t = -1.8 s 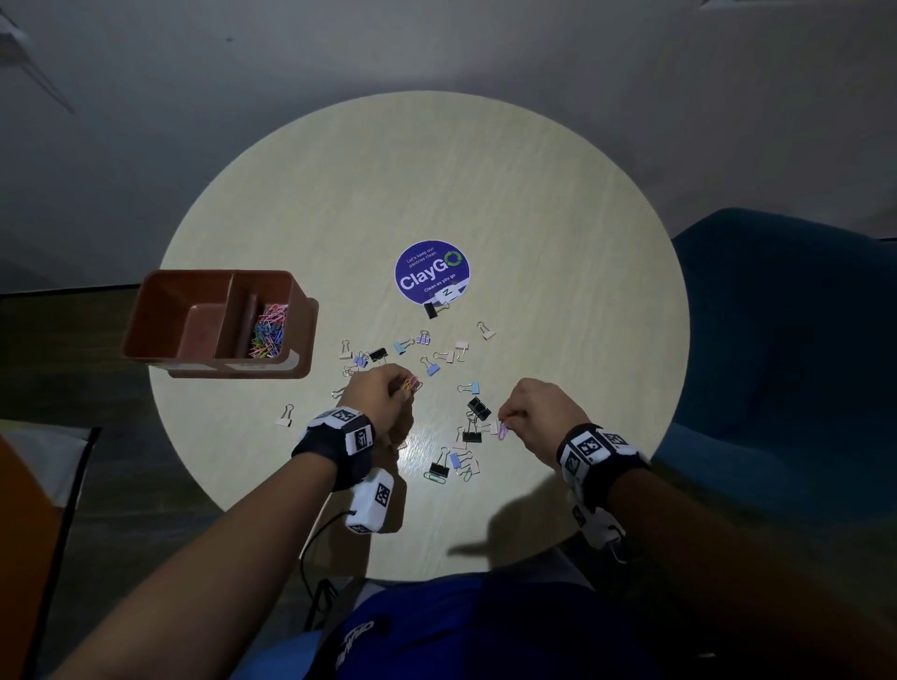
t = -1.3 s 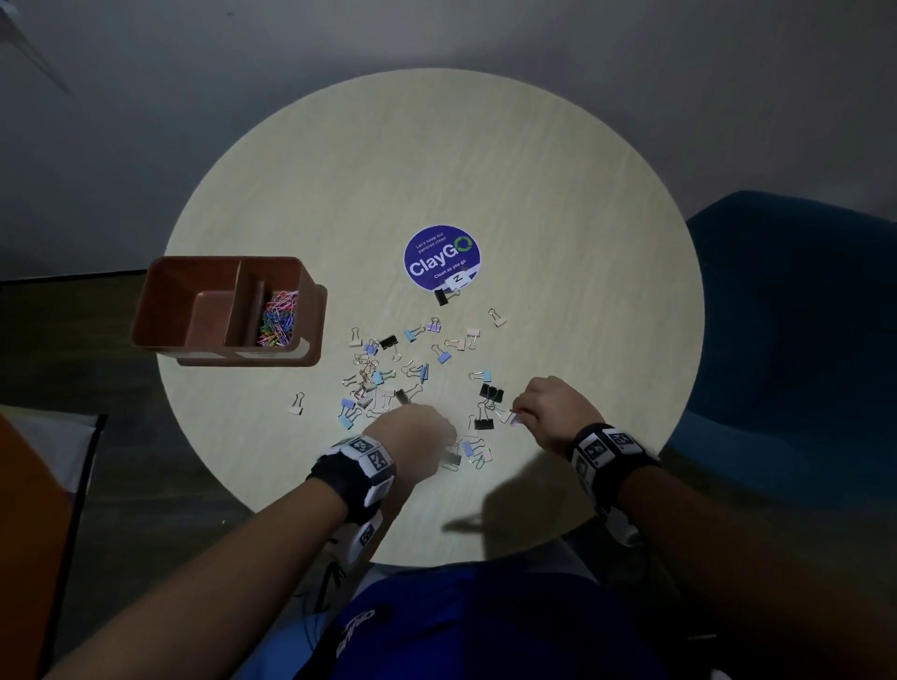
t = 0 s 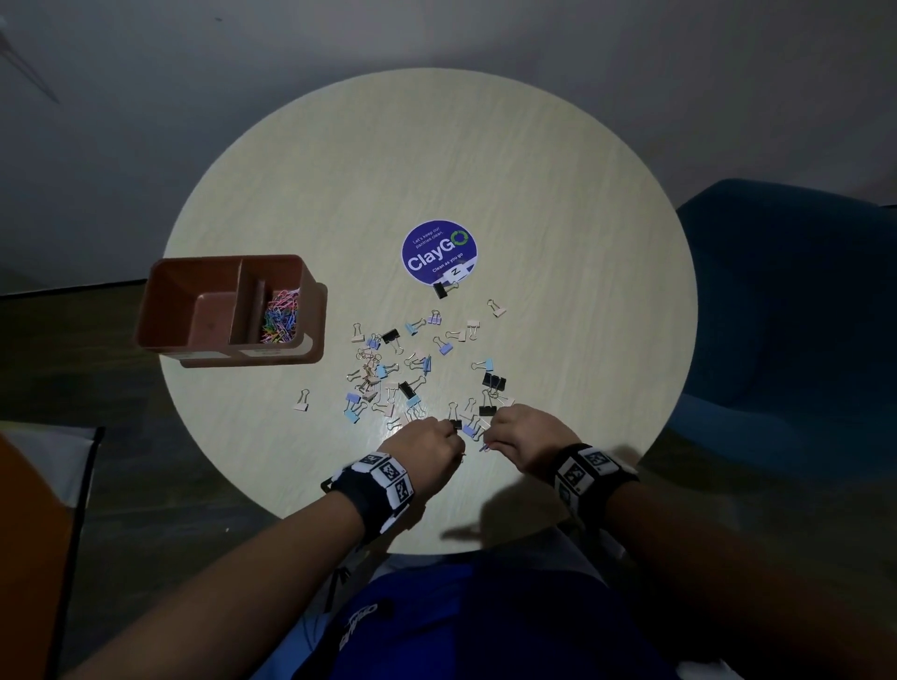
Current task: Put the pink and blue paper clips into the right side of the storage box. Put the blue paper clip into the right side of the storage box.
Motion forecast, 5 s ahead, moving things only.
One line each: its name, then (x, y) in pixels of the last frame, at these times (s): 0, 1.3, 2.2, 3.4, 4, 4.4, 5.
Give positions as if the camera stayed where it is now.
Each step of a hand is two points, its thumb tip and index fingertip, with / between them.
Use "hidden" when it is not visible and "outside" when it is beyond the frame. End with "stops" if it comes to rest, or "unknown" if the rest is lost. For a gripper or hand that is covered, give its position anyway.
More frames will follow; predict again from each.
pink and blue paper clips: (484, 447) (492, 434) (500, 429) (497, 429) (473, 404) (455, 372) (459, 369)
left hand: (452, 457)/(449, 456) (426, 359)/(420, 362) (405, 362)/(418, 356) (422, 360)/(430, 359) (421, 365)/(432, 368) (428, 368)/(433, 374) (422, 364)/(427, 368)
right hand: (489, 440)/(485, 443) (502, 426)/(504, 427) (503, 424)/(504, 422) (494, 428)/(496, 427) (467, 404)/(463, 405) (448, 378)/(444, 379) (450, 373)/(451, 380)

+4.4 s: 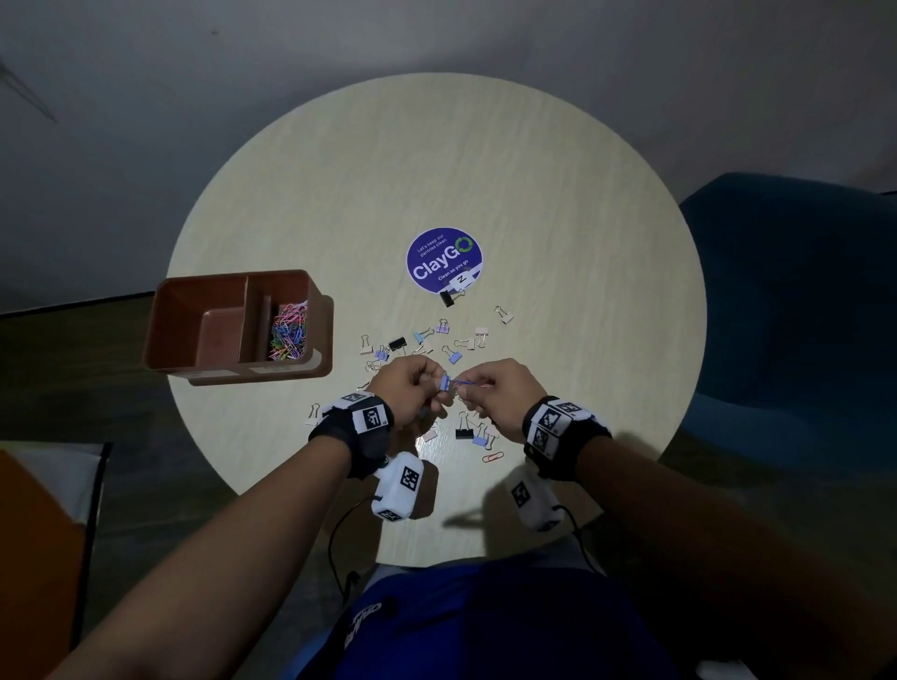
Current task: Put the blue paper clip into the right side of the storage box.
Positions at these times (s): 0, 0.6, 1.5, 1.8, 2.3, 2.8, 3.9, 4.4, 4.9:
pink and blue paper clips: (467, 383) (470, 379) (461, 377) (461, 385) (476, 436) (481, 453) (479, 446) (480, 460) (483, 451)
light blue binder clip: (444, 383) (448, 378) (443, 375) (434, 365) stops
left hand: (439, 380)/(444, 385) (432, 375)/(437, 379) (432, 370)/(437, 375) (415, 361)/(424, 364) (393, 356)/(401, 362) (377, 359)/(387, 359) (353, 376)/(364, 385) (360, 393)/(363, 394) (356, 379)/(355, 388)
right hand: (460, 389)/(456, 390) (461, 383)/(462, 391) (455, 382)/(454, 385) (460, 390)/(458, 392) (486, 440)/(478, 436) (483, 448)/(483, 451) (487, 448)/(492, 451) (491, 460)/(490, 463) (487, 452)/(495, 455)

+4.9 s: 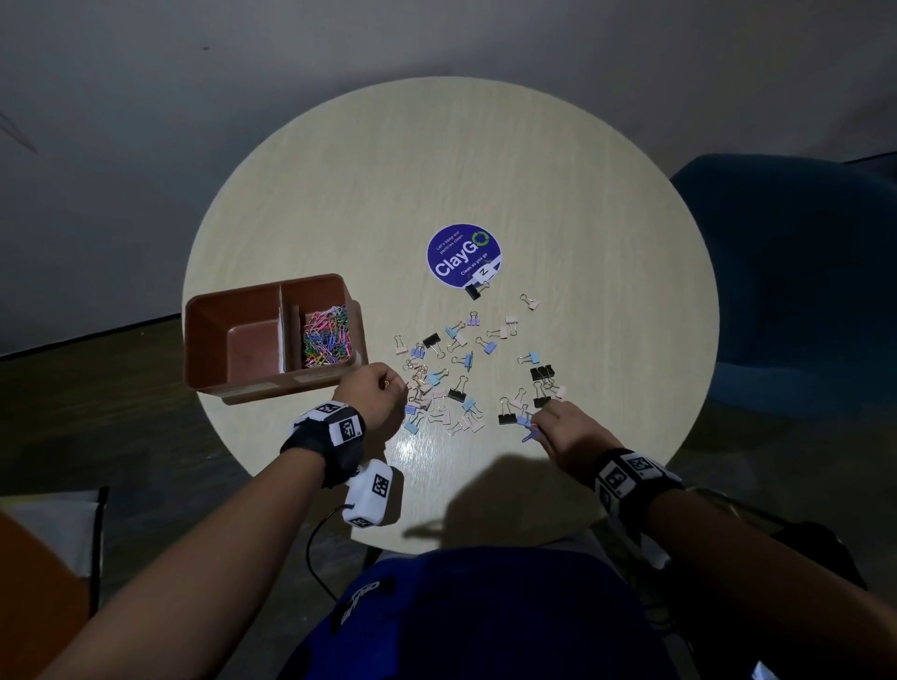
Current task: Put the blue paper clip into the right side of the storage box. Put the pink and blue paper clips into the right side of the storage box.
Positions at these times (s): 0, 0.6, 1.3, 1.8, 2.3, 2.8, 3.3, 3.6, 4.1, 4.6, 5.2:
pink and blue paper clips: (531, 435) (497, 403) (496, 375) (500, 369) (476, 361) (465, 360) (465, 353) (466, 352) (467, 352) (465, 362) (474, 365)
light blue binder clip: (468, 360) (468, 360) (467, 359) (464, 363) (460, 367) (451, 371) (454, 369) (455, 367) (456, 365) (450, 369) (436, 376)
left hand: (400, 378)/(399, 387) (396, 391)/(404, 389) (469, 367)/(468, 350) (464, 360)/(464, 361) (452, 357)/(458, 361) (440, 370)/(446, 372) (443, 365)/(447, 368) (458, 380)/(452, 364) (454, 377)/(454, 364) (441, 368)/(444, 358) (425, 366)/(428, 374)
right hand: (536, 435)/(543, 438) (504, 401)/(509, 412) (503, 376)/(501, 381) (503, 373)/(503, 376) (476, 362)/(473, 362) (465, 363)/(464, 369) (465, 357)/(466, 362) (467, 356)/(468, 361) (469, 355)/(469, 359) (466, 366)/(464, 372) (481, 368)/(482, 376)

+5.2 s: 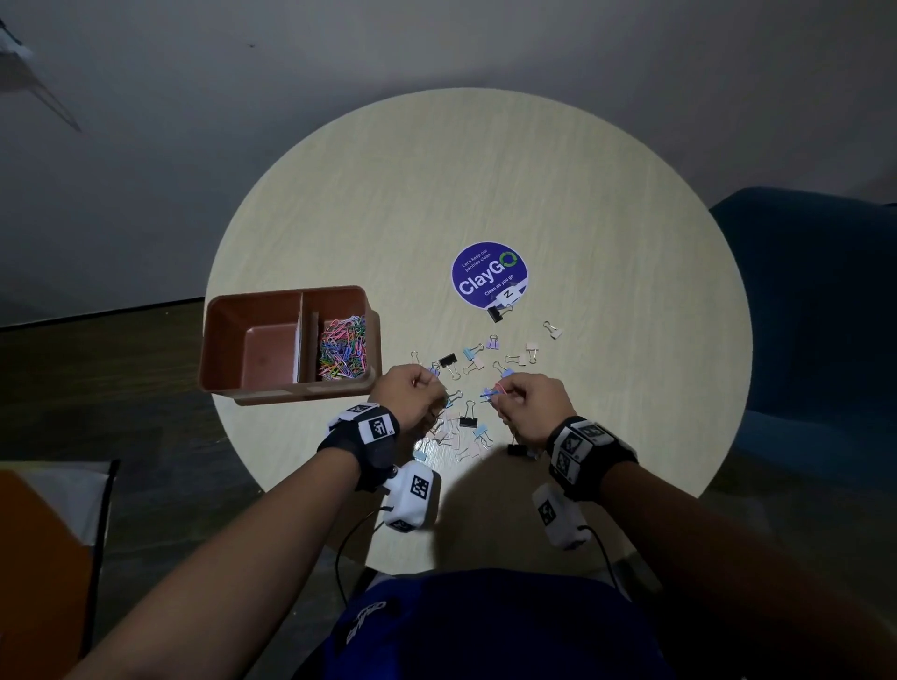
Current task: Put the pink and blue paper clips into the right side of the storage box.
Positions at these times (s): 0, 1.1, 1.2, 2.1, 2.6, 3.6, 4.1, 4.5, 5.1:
pink and blue paper clips: (489, 393) (340, 322) hidden hidden hidden hidden hidden hidden hidden
large black binder clip: hidden hidden hidden (558, 405) (516, 419) (522, 414) (502, 372) (369, 337) hidden
left hand: (439, 390)/(442, 398) (326, 320)/(327, 313) (318, 319)/(328, 312) (384, 431)/(386, 425) (421, 438)/(425, 415) (435, 430)/(440, 417) (443, 409)/(446, 403) (307, 349)/(305, 340) (228, 336)/(238, 326)
right hand: (496, 396)/(497, 405) (346, 312)/(345, 323) (357, 309)/(352, 323) (546, 426)/(552, 403) (519, 439)/(518, 414) (545, 410)/(529, 408) (515, 388)/(515, 382) (364, 355)/(368, 347) (285, 319)/(289, 325)

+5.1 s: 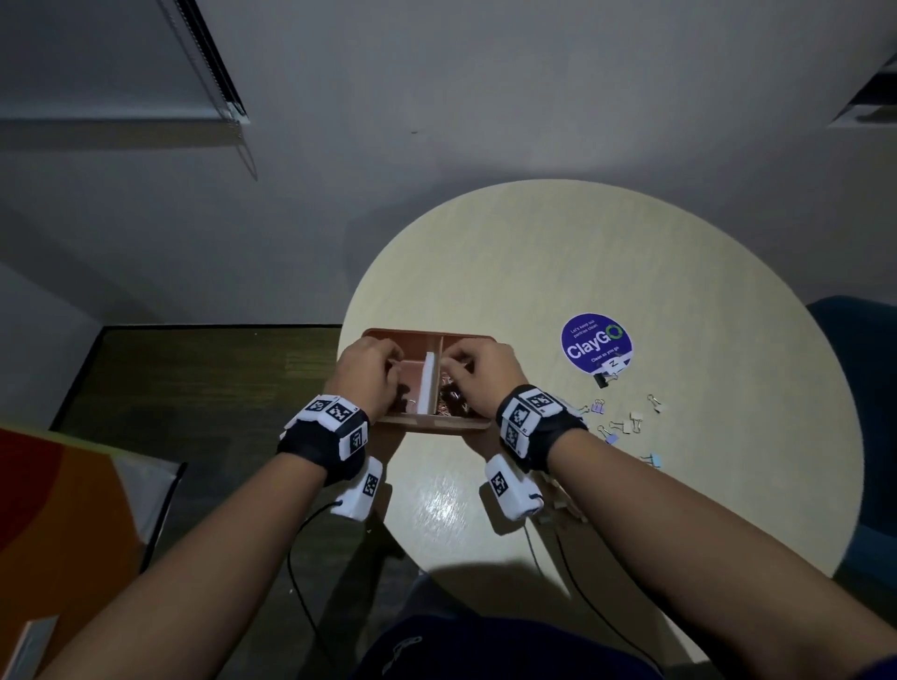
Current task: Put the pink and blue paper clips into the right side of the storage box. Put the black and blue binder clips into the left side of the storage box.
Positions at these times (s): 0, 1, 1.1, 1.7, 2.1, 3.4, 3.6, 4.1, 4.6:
lavender-blue binder clip: (652, 528) (652, 528) (652, 528) (652, 528) (652, 528) hidden hidden hidden (648, 509)
left hand: (393, 364)/(400, 356) (541, 491)/(536, 482) (547, 494)/(541, 479) (553, 480)/(552, 472) (555, 468)/(548, 468) (523, 453)/(522, 452) (546, 513)/(553, 491) (556, 501)/(558, 498) (553, 507)/(564, 500)
right hand: (445, 357)/(443, 362) (647, 494)/(630, 480) (647, 495)/(637, 486) (641, 499)/(634, 485) (649, 482)/(636, 482) (595, 454)/(580, 455) (602, 522)/(605, 490) (619, 508)/(607, 506) (642, 512)/(621, 491)

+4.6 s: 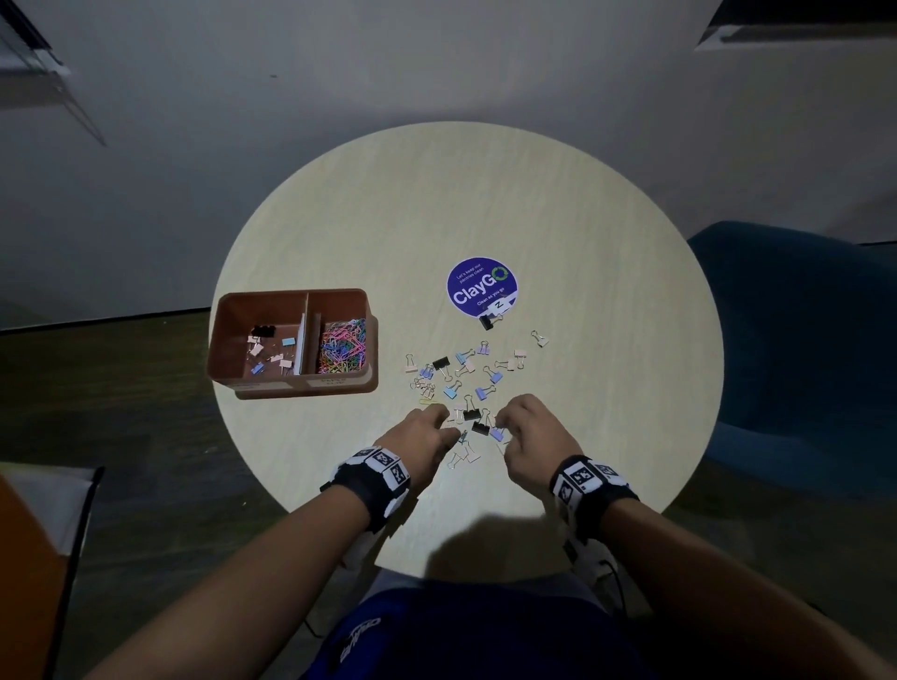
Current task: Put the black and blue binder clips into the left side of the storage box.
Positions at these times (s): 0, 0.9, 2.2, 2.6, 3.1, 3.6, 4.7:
lavender-blue binder clip: (498, 435) (493, 423) (502, 431) (494, 424) (359, 341) hidden (266, 370)
left hand: (438, 449)/(449, 441) (441, 442)/(446, 431) (414, 425)/(418, 423) (416, 410)/(417, 409) (301, 324)/(310, 315) (246, 322)/(256, 317) (424, 402)/(433, 394)
right hand: (517, 440)/(498, 424) (502, 432)/(493, 422) (504, 434)/(499, 430) (503, 426)/(501, 433) (353, 351)/(349, 344) (353, 318)/(331, 321) (481, 424)/(480, 427)

